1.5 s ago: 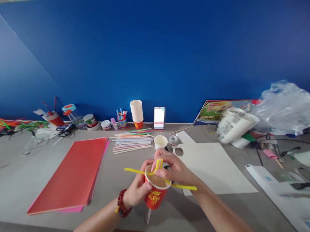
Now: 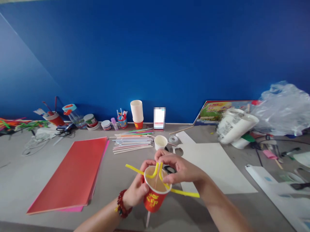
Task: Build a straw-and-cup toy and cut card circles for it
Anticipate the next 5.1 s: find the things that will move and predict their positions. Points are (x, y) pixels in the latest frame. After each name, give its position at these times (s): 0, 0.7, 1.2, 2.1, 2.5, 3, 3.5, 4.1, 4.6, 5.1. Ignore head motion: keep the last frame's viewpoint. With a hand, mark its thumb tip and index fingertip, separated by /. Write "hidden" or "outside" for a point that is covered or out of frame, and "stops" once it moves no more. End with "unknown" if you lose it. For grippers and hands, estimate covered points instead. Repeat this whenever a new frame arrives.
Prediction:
red paper cup toy with yellow straw arms: (156, 191) (157, 192) (153, 184) (151, 182) (150, 182) (153, 184) (155, 187) (157, 189) (156, 188) (149, 170)
left hand: (147, 185)/(157, 166) (150, 186)/(160, 168) (144, 178)/(153, 159) (142, 170)/(152, 152) (148, 181)/(152, 154) (151, 189)/(154, 158) (154, 194)/(157, 163) (157, 194)/(159, 165) (155, 193)/(154, 152) (148, 179)/(144, 139)
right hand: (165, 183)/(161, 174) (164, 186)/(162, 178) (164, 167)/(161, 165) (164, 173)/(166, 172) (165, 177)/(166, 172) (173, 165)/(170, 164) (156, 168)/(158, 169) (156, 173)/(160, 174) (156, 166)/(158, 165) (149, 193)/(149, 200)

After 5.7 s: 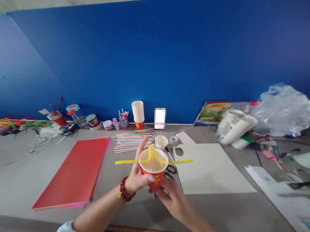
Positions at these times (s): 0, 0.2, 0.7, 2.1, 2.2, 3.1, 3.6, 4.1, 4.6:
red paper cup toy with yellow straw arms: (154, 169) (149, 167) (156, 176) (156, 181) (156, 180) (155, 176) (160, 177) (165, 179) (165, 179)
left hand: (152, 178)/(147, 137) (148, 180)/(143, 134) (158, 190)/(153, 144) (156, 189)/(161, 158) (157, 189)/(161, 159) (154, 180)/(157, 153) (143, 162)/(146, 159) (145, 163)/(149, 163) (153, 164)/(157, 164)
right hand: (152, 187)/(152, 195) (148, 196)/(151, 208) (154, 191)/(152, 199) (172, 173)/(171, 171) (171, 172)/(169, 172) (171, 172)/(167, 154) (172, 171)/(166, 152) (162, 186)/(158, 157) (167, 189)/(155, 159)

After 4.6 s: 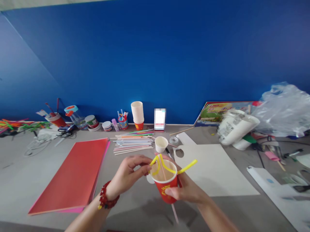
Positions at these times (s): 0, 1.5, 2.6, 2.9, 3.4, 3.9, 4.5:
red paper cup toy with yellow straw arms: (165, 182) (164, 183) (154, 173) (150, 164) (148, 157) (149, 162) (149, 164)
left hand: (152, 167)/(157, 166) (148, 168)/(157, 160) (157, 179)/(153, 155) (151, 168)/(146, 148) (149, 162)/(145, 145) (149, 170)/(148, 152) (149, 170)/(149, 157)
right hand: (168, 193)/(156, 161) (166, 196)/(157, 157) (173, 163)/(169, 155) (152, 180)/(152, 172) (150, 183)/(151, 188) (153, 183)/(151, 187) (151, 186)/(150, 188)

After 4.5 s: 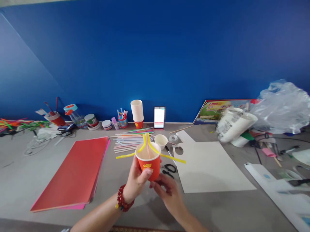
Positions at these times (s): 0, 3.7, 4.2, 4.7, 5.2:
red paper cup toy with yellow straw arms: (149, 162) (148, 149) (145, 152) (148, 165) (149, 172)
right hand: (152, 182)/(150, 185) (145, 164)/(144, 166) (147, 165)/(147, 168) (154, 147)/(153, 146) (148, 151)/(151, 153)

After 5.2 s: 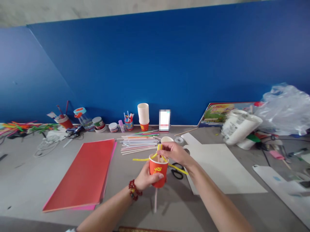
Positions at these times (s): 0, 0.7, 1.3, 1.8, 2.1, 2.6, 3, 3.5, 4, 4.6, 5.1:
red paper cup toy with yellow straw arms: (158, 171) (157, 169) (154, 166) (154, 165) (153, 165) (155, 165) (166, 174) (165, 174) (163, 173) (163, 172) (147, 153)
left hand: (164, 176)/(163, 169) (156, 169)/(163, 168) (155, 172)/(162, 168) (156, 172)/(157, 161) (156, 173)/(156, 160) (157, 174)/(159, 164) (170, 194)/(167, 167) (170, 190)/(167, 168) (167, 185)/(166, 167) (165, 182)/(165, 168) (150, 160)/(148, 148)
right hand: (157, 151)/(159, 154) (170, 159)/(166, 159) (166, 162)/(166, 163) (167, 163)/(166, 162) (165, 161)/(166, 161) (170, 163)/(167, 160) (165, 158)/(168, 159) (163, 157)/(167, 158) (164, 154)/(167, 155) (167, 149)/(166, 153) (163, 156)/(162, 157)

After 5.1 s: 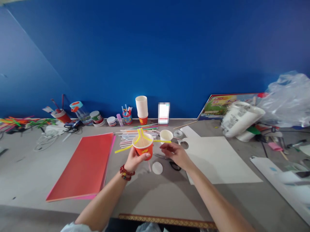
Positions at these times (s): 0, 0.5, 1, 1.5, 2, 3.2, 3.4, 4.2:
red paper cup toy with yellow straw arms: (144, 147) (143, 146) (143, 161) (128, 158) (123, 155) stops
white card circle: (157, 168) (158, 170) (168, 161) (166, 167) (162, 161) (160, 159) (164, 166) (164, 165)
left hand: (149, 154)/(146, 141) (146, 141)/(146, 140) (146, 157)/(144, 155) (130, 154)/(125, 153) (134, 161)/(132, 158) (156, 156)/(156, 156) (159, 163)/(158, 161) (163, 171)/(163, 156)
right hand: (162, 150)/(161, 150) (162, 170)/(159, 165) (168, 157)/(168, 158) (165, 162)/(162, 162) (160, 156)/(158, 156) (173, 144)/(170, 145) (182, 148)/(180, 149) (165, 163)/(169, 168)

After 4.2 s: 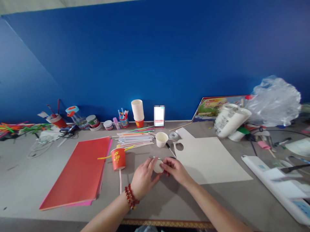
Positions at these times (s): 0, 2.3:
white card circle: (158, 166) (163, 175)
left hand: (159, 173)/(159, 158) (164, 183)/(163, 169)
right hand: (160, 164)/(165, 169) (162, 124)/(163, 122)

